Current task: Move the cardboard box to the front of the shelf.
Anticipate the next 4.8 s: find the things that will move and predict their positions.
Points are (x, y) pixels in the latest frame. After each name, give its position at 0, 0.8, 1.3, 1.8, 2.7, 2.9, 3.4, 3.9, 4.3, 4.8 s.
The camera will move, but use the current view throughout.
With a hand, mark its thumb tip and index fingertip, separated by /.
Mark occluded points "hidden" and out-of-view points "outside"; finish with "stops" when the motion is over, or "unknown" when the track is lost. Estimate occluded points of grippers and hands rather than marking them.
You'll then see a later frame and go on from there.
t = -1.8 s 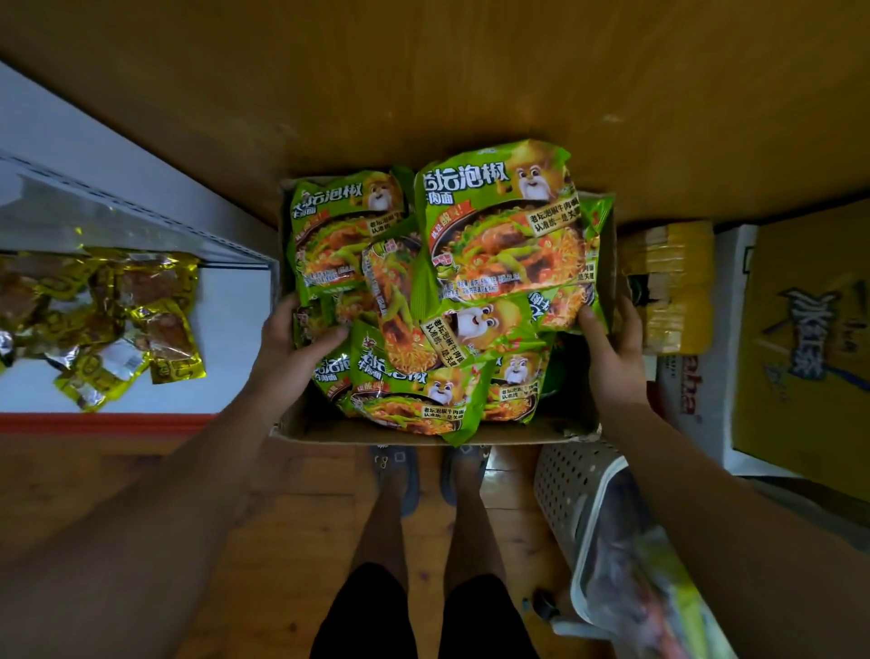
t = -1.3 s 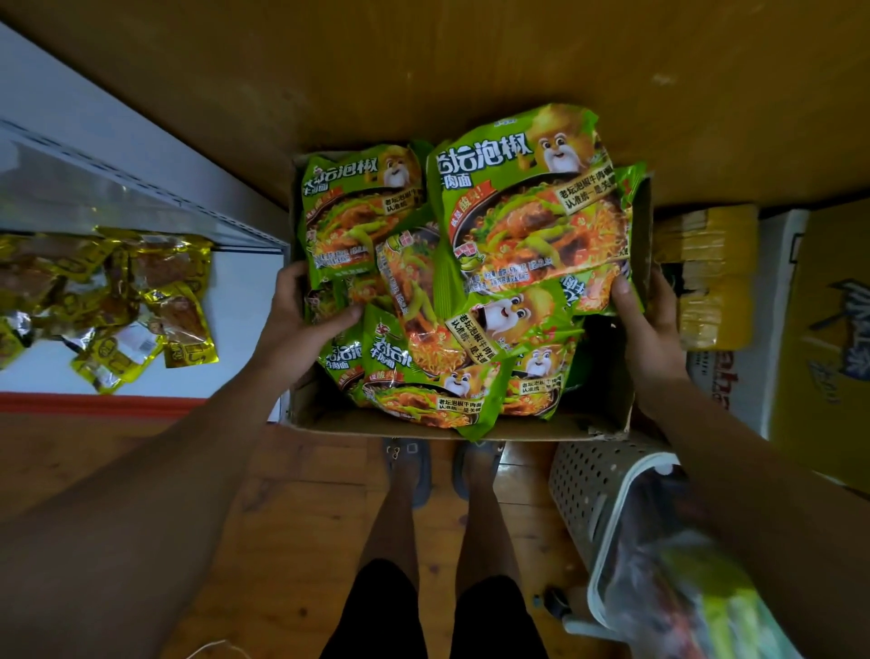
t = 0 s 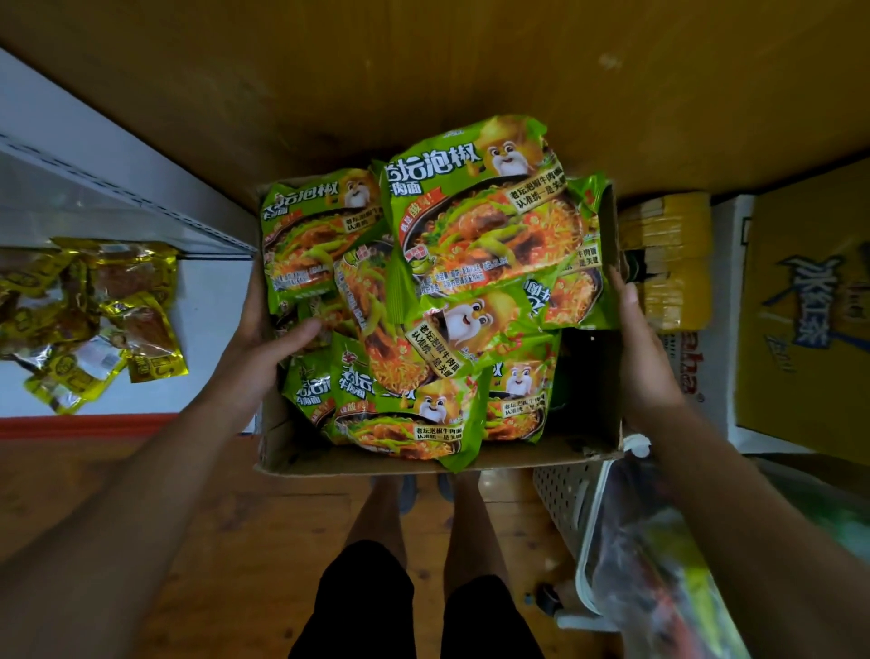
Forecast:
open cardboard box: (439, 330) (425, 506) outside outside hidden hidden hidden hidden hidden hidden
green instant noodle packet: (483, 211) (517, 301) outside outside outside outside outside outside outside hidden
green instant noodle packet: (415, 326) (375, 584) hidden hidden hidden hidden hidden hidden hidden hidden
green instant noodle packet: (321, 238) (213, 328) outside outside hidden hidden hidden hidden hidden hidden
green instant noodle packet: (571, 272) (706, 480) hidden hidden hidden hidden hidden hidden hidden hidden
green instant noodle packet: (405, 408) outside outside outside hidden hidden hidden hidden hidden hidden
left hand: (324, 321)/(281, 254) (224, 536)/(179, 360) outside outside unknown
right hand: (619, 281)/(605, 258) (684, 572)/(727, 416) unknown

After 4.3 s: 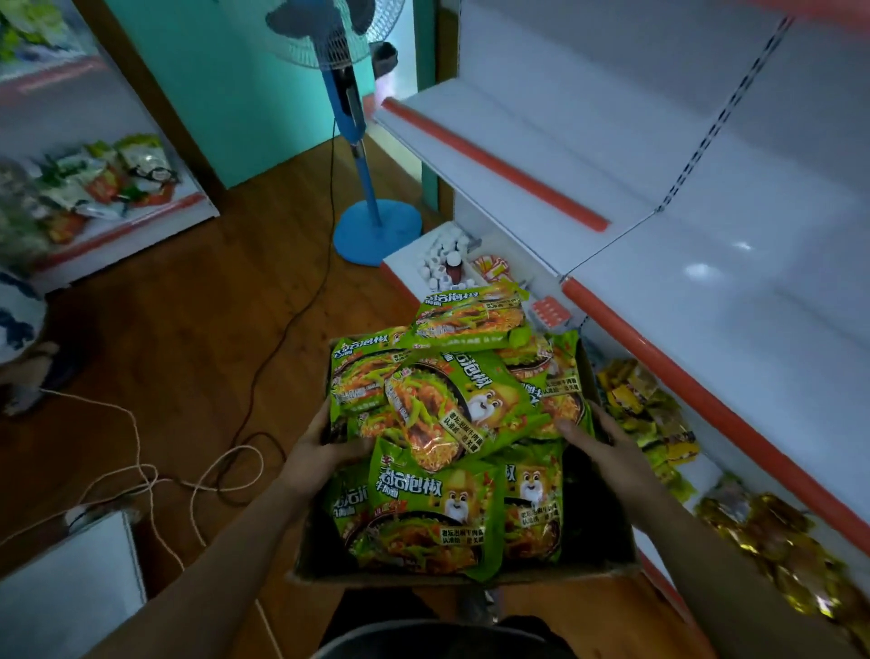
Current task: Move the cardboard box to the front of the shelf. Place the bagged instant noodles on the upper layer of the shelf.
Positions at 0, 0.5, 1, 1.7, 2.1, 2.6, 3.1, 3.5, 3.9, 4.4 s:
open cardboard box: (459, 459) (435, 390) (443, 431) (490, 475) stops
green instant noodle packet: (469, 317) hidden hidden (423, 399) stops
green instant noodle packet: (455, 408) (429, 329) (455, 373) (505, 436) (518, 446) (507, 451) (509, 447) (502, 448) (503, 435) (498, 436)
green instant noodle packet: (367, 370) (399, 287) (433, 329) (487, 392) (500, 400) (491, 405) stops
green instant noodle packet: (544, 376) (510, 330) (520, 388) (550, 454) (559, 464) (551, 469) (552, 462) (546, 464) stops
green instant noodle packet: (428, 514) (369, 391) (395, 420) (454, 461) (466, 467) (458, 473) stops
left hand: (380, 446)/(351, 393) (367, 323)/(367, 295) (403, 357)/(403, 334) (464, 411)/(463, 389) (474, 418)/(477, 393) (465, 427)/(469, 404) (466, 420)/(470, 396) (463, 421)/(468, 395) (469, 410)/(471, 395) (446, 413)/(449, 407)
right hand: (559, 415)/(580, 394) (496, 375)/(534, 368) (504, 420)/(536, 430) (536, 477)/(558, 492) (543, 486)/(558, 501) (538, 493)/(552, 506) (537, 488)/(550, 503) (537, 497)/(554, 505) (518, 455)/(530, 465) (494, 455)/(506, 464)

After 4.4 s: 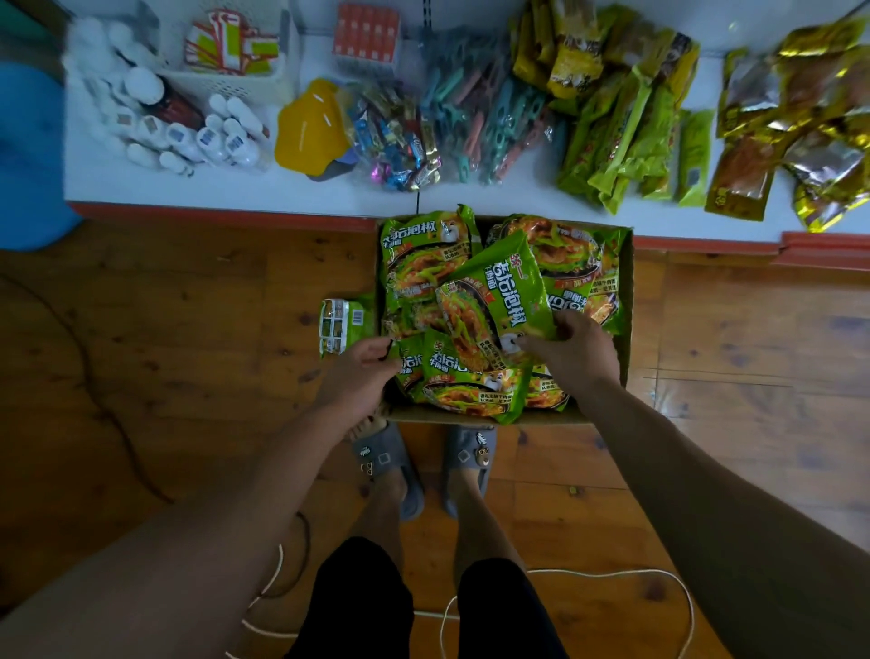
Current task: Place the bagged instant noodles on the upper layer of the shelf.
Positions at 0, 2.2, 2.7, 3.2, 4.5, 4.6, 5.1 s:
green instant noodle packet: (348, 326) (348, 326) (306, 337) (63, 264) hidden hidden hidden
green instant noodle packet: (495, 304) hidden (283, 275) outside hidden hidden hidden

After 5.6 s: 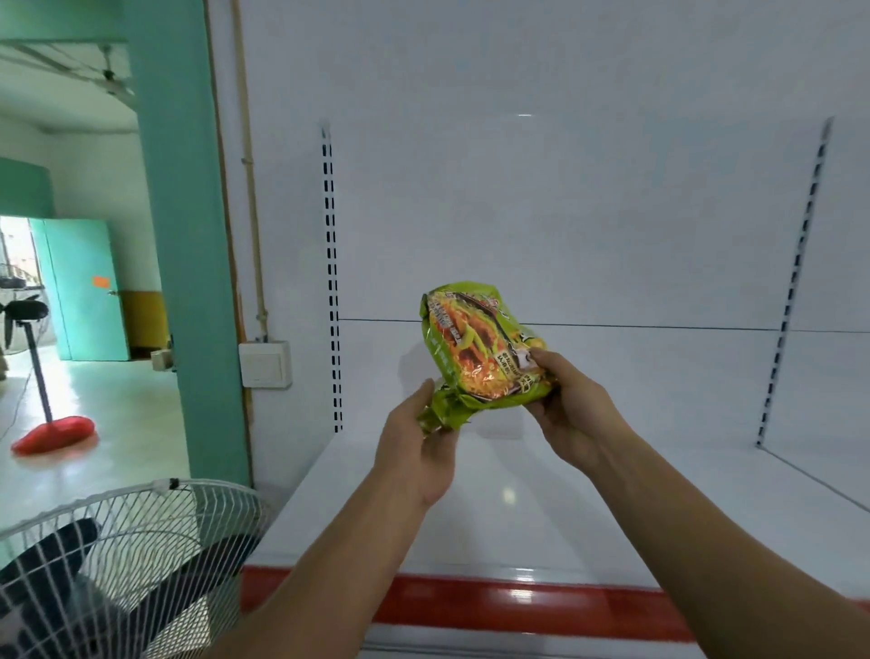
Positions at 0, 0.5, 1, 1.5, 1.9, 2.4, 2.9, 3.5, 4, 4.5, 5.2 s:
green instant noodle packet: (449, 405) (387, 363) (397, 419) (391, 450) (371, 420) (349, 414) hidden hidden hidden hidden hidden
green instant noodle packet: (483, 347) (490, 394) (465, 418) (454, 420) (429, 417) (407, 414) (401, 411) (392, 405) stops
left hand: (439, 386)/(458, 387) (381, 370)/(348, 339) (439, 359)/(438, 339) (448, 423)/(417, 396) (410, 432)/(388, 394) (385, 422)/(362, 392) (368, 393)/(344, 373) (654, 495)/(653, 503) outside outside outside
right hand: (526, 352)/(513, 355) (518, 368)/(521, 348) (485, 377)/(481, 362) (482, 369)/(480, 369) (441, 425)/(455, 389) (417, 414)/(433, 393) (470, 412)/(479, 403) (664, 452)/(668, 444) outside outside outside

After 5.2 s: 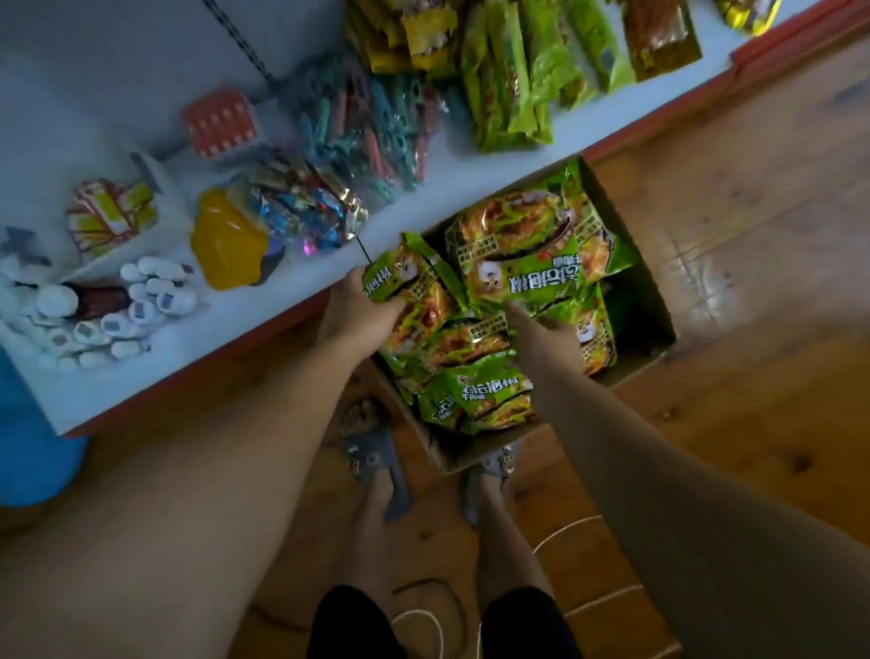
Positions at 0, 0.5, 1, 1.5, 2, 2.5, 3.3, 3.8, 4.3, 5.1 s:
green instant noodle packet: (412, 292) (411, 299) (418, 327) (276, 353) hidden hidden hidden hidden hidden hidden
green instant noodle packet: (523, 247) (511, 244) (500, 262) (389, 322) hidden hidden hidden hidden hidden hidden
left hand: (402, 296)/(366, 267) (400, 295)/(372, 255) (402, 322)/(372, 288) (255, 349)/(232, 324) unknown
right hand: (507, 297)/(536, 319) (516, 274)/(536, 300) (527, 283)/(551, 302) (482, 300)/(534, 303) unknown

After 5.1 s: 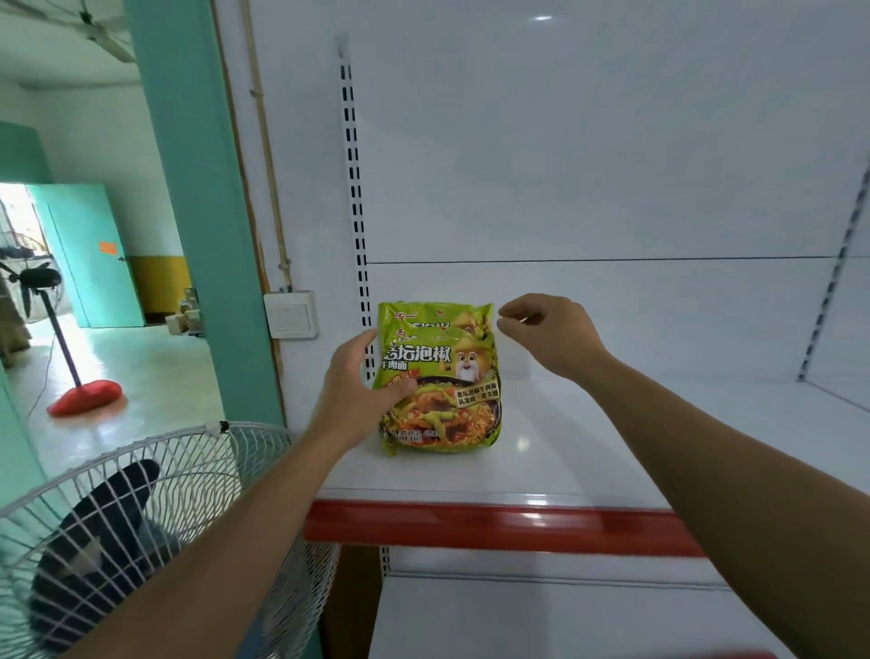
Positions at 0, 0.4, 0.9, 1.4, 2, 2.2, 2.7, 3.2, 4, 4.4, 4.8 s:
left hand: (414, 377)/(373, 329) (527, 372)/(525, 359) outside outside outside outside outside outside outside outside outside
right hand: (500, 317)/(499, 314) (584, 339)/(578, 337) outside outside outside outside outside outside outside outside outside

